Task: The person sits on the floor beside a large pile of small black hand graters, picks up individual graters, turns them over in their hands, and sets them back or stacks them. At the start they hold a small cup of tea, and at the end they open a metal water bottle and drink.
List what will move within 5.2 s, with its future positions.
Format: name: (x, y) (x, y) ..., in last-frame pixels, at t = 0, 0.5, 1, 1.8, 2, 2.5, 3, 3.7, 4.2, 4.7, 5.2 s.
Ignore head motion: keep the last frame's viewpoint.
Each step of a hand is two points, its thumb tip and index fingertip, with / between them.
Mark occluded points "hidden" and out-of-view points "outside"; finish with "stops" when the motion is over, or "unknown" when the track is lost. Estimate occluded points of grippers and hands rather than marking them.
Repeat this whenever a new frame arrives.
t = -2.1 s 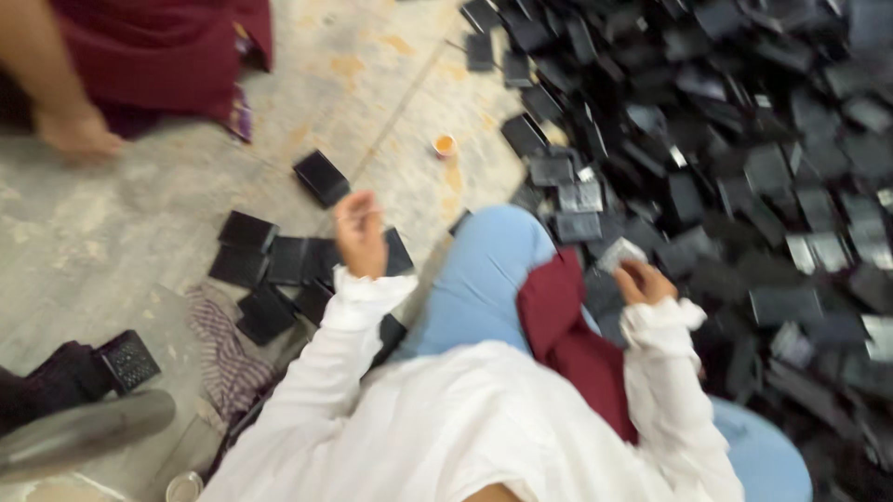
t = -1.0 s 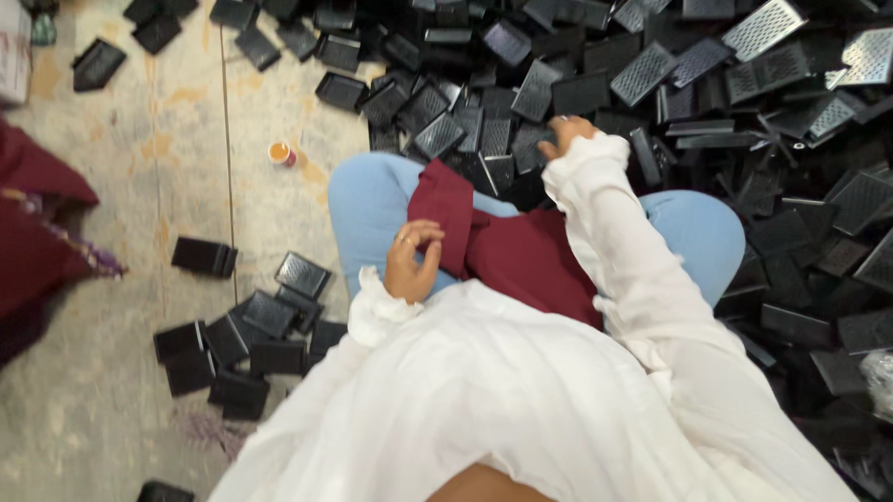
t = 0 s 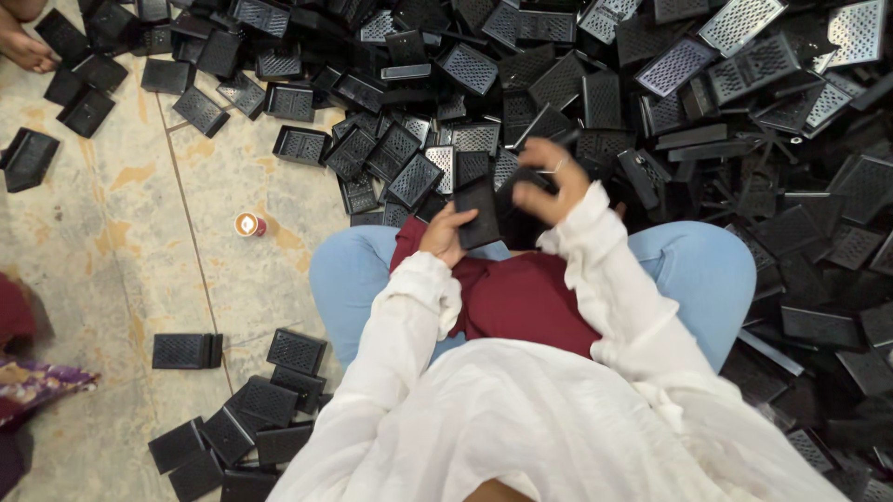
black plastic grater: (477, 212) (453, 204) (450, 226) (437, 256) (443, 272) (498, 271) (483, 276) (442, 291) (245, 442) outside outside
black plastic grater: hidden hidden hidden hidden hidden hidden hidden hidden hidden (534, 167) (575, 177)
left hand: (476, 208)/(483, 191) (413, 200)/(442, 165) (430, 200)/(438, 185) (415, 219)/(423, 212) (429, 228)/(434, 222) (475, 233)/(475, 233) (417, 231)/(468, 205) (440, 273)/(427, 242) (273, 451)/(255, 459) (438, 244)/(420, 224) (497, 221)/(473, 212)
right hand: (515, 194)/(526, 158) (461, 109)/(451, 61) (529, 141)/(544, 107) (568, 204)/(571, 200) (582, 206)/(585, 202) (493, 295)/(525, 248) (485, 295)/(492, 250) (476, 283)/(470, 259) (518, 183)/(514, 164) (541, 200)/(554, 159) (567, 191)/(586, 165)

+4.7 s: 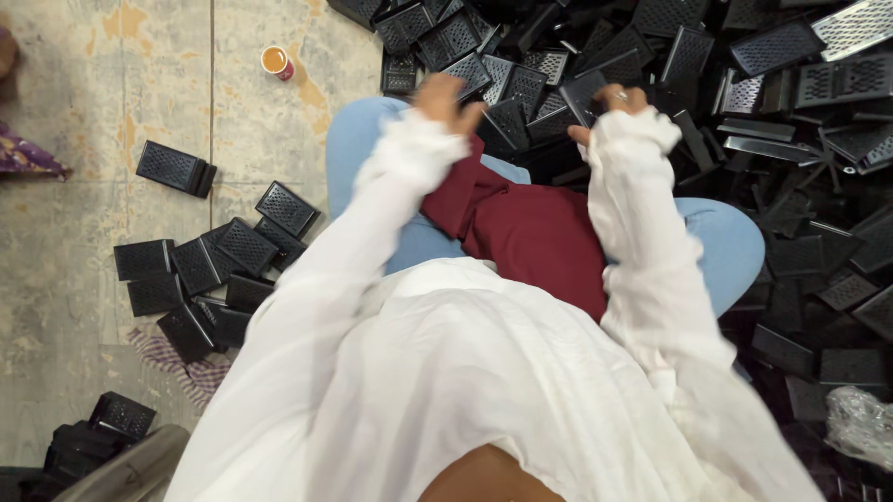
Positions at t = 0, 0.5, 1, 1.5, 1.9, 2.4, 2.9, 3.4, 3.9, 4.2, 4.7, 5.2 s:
black plastic grater: (586, 98) (621, 119) (544, 161) (498, 177) (502, 171) (467, 164) (473, 159) (231, 252) (200, 303) stops
black plastic grater: hidden hidden hidden hidden hidden hidden hidden hidden (484, 191) (451, 188) (439, 177) (503, 154)
left hand: (465, 133)/(454, 109) (526, 145)/(504, 128) (528, 128)/(518, 77) (437, 111)/(489, 111) (454, 122)/(496, 108) (456, 141)/(464, 105) (472, 202)/(471, 179) (235, 287)/(222, 267) (441, 202)/(427, 133) (440, 137)/(451, 123) (465, 131)/(468, 128) (492, 111)/(496, 116)
right hand: (576, 140)/(606, 101) (606, 137)/(636, 116) (563, 170)/(581, 138) (502, 198)/(524, 165) (491, 209)/(509, 174) (512, 189)/(497, 166) (499, 191)/(502, 163) (614, 129)/(621, 115) (512, 168)/(517, 161) (508, 112)/(519, 104) (524, 129)/(519, 104) (493, 166)/(520, 129)

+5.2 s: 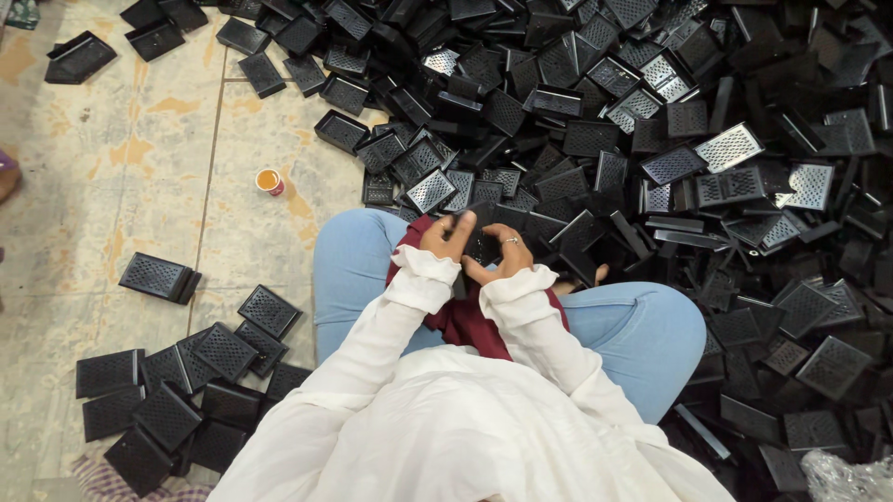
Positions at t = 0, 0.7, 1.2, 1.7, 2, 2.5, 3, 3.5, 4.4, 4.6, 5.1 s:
black plastic grater: (474, 251) (458, 249) (462, 226) (365, 259) (207, 387) (215, 400) stops
black plastic grater: hidden hidden hidden hidden hidden (485, 195) (452, 235) (455, 237) (462, 267) (475, 251) (463, 261)
left hand: (462, 216)/(465, 220) (468, 232)/(459, 216) (454, 248)/(456, 233) (352, 289)/(344, 273) (196, 401)/(187, 391) (419, 247)/(426, 220) (446, 207)/(444, 198) (442, 199)/(453, 206) (458, 224)/(465, 213) (485, 240)/(482, 222) (411, 219)/(458, 209)
right hand: (467, 261)/(487, 230) (455, 281)/(463, 241) (486, 255)/(483, 238) (444, 239)/(443, 224) (517, 158)/(520, 129) (490, 232)/(497, 213) (543, 189)/(547, 147) (553, 208)/(556, 176) (522, 245)/(532, 239) (474, 279)/(487, 264) (459, 288)/(471, 250)

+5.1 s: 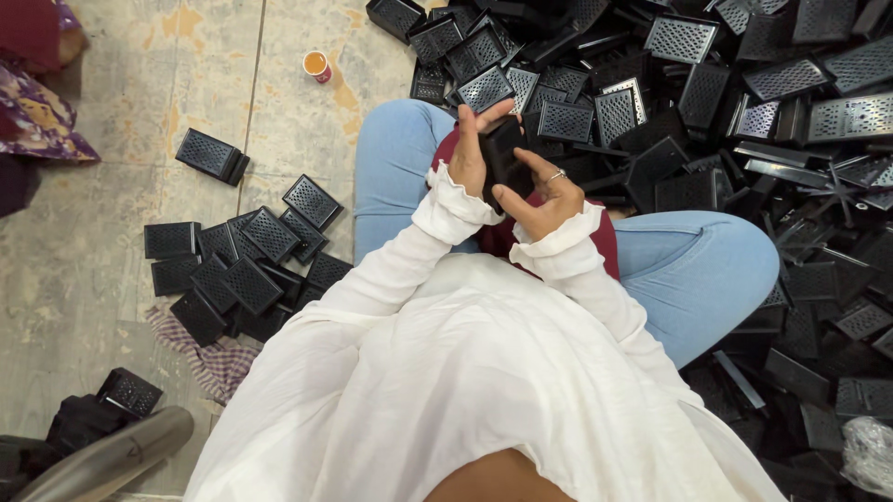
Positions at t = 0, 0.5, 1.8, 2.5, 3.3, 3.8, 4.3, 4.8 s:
black plastic grater: (505, 160) (492, 165) (231, 219) stops
black plastic grater: hidden hidden hidden hidden (564, 131) (530, 154) (499, 151) (497, 162)
left hand: (455, 110)/(509, 106) (501, 144)/(498, 111) (359, 203)/(333, 172) (374, 140)/(335, 110) (518, 68)/(505, 28) (522, 132)/(529, 110) (448, 109)/(492, 102) (478, 138)/(498, 112)
right hand: (498, 192)/(517, 151) (514, 190)/(519, 159) (539, 171)/(544, 149) (523, 124)/(527, 98) (573, 149)/(575, 128) (537, 148)/(558, 139) (500, 172)/(520, 145) (487, 186)/(503, 151)

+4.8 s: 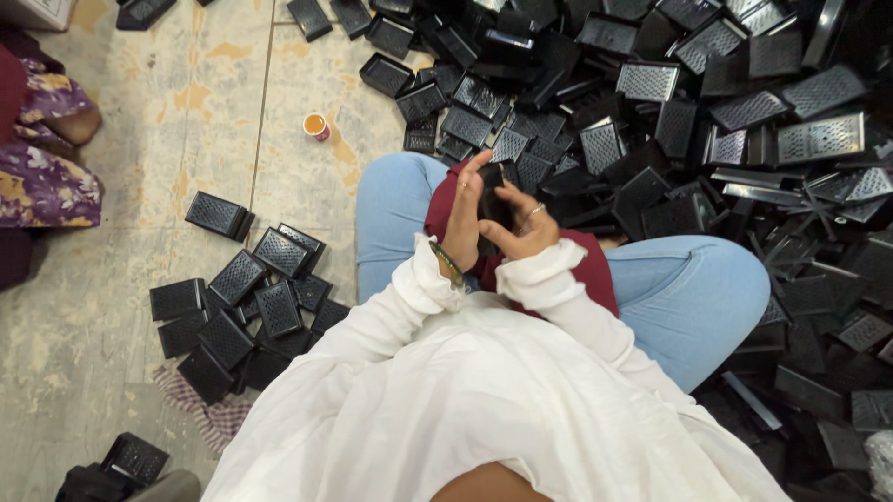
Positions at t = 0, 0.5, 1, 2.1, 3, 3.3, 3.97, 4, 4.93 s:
black plastic grater: (493, 202) (478, 188) (429, 199) hidden hidden hidden hidden hidden hidden
black plastic grater: hidden hidden hidden (462, 172) (522, 188) (498, 199) (482, 197) (481, 194) (269, 246)
left hand: (473, 182)/(489, 157) (474, 184)/(476, 170) (417, 217)/(415, 198) (464, 157)/(468, 126) (514, 170)/(524, 173) (441, 146)/(494, 145) (472, 163)/(484, 143) (469, 161)/(483, 142) (294, 236)/(268, 247)
right hand: (484, 225)/(497, 192) (504, 210)/(500, 192) (459, 190)/(461, 168) (501, 128)/(503, 113) (527, 217)/(554, 184) (499, 232)/(513, 196) (516, 213)/(513, 187) (517, 213)/(511, 191) (526, 207)/(526, 192)

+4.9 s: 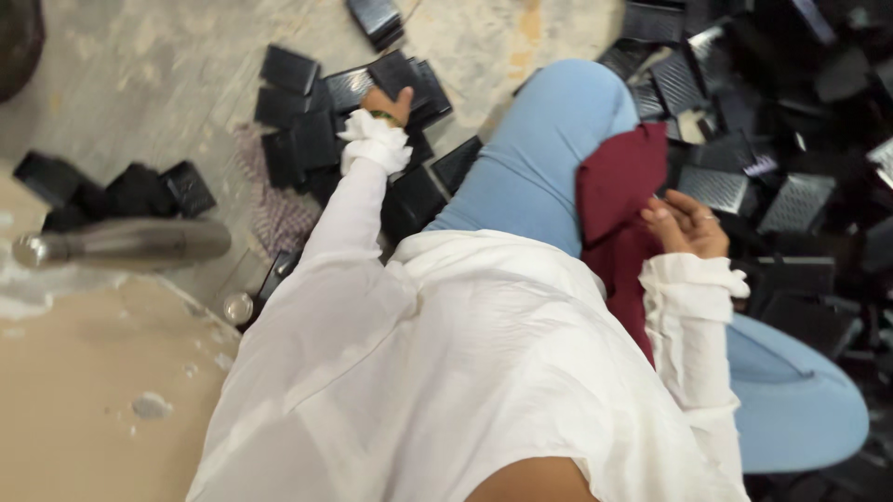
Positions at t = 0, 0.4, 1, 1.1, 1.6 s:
metal water bottle: (126, 244) (81, 236) (103, 211) (82, 172) (728, 301)
left hand: (418, 81)/(387, 74) (120, 142)/(55, 168) (50, 142)/outside (79, 112)/(17, 114) (795, 432)/(822, 391)
right hand: (662, 211)/(672, 195) (690, 158)/(696, 144) (729, 155)/(732, 146) (701, 157)/(707, 142) (623, 276)/(690, 184)

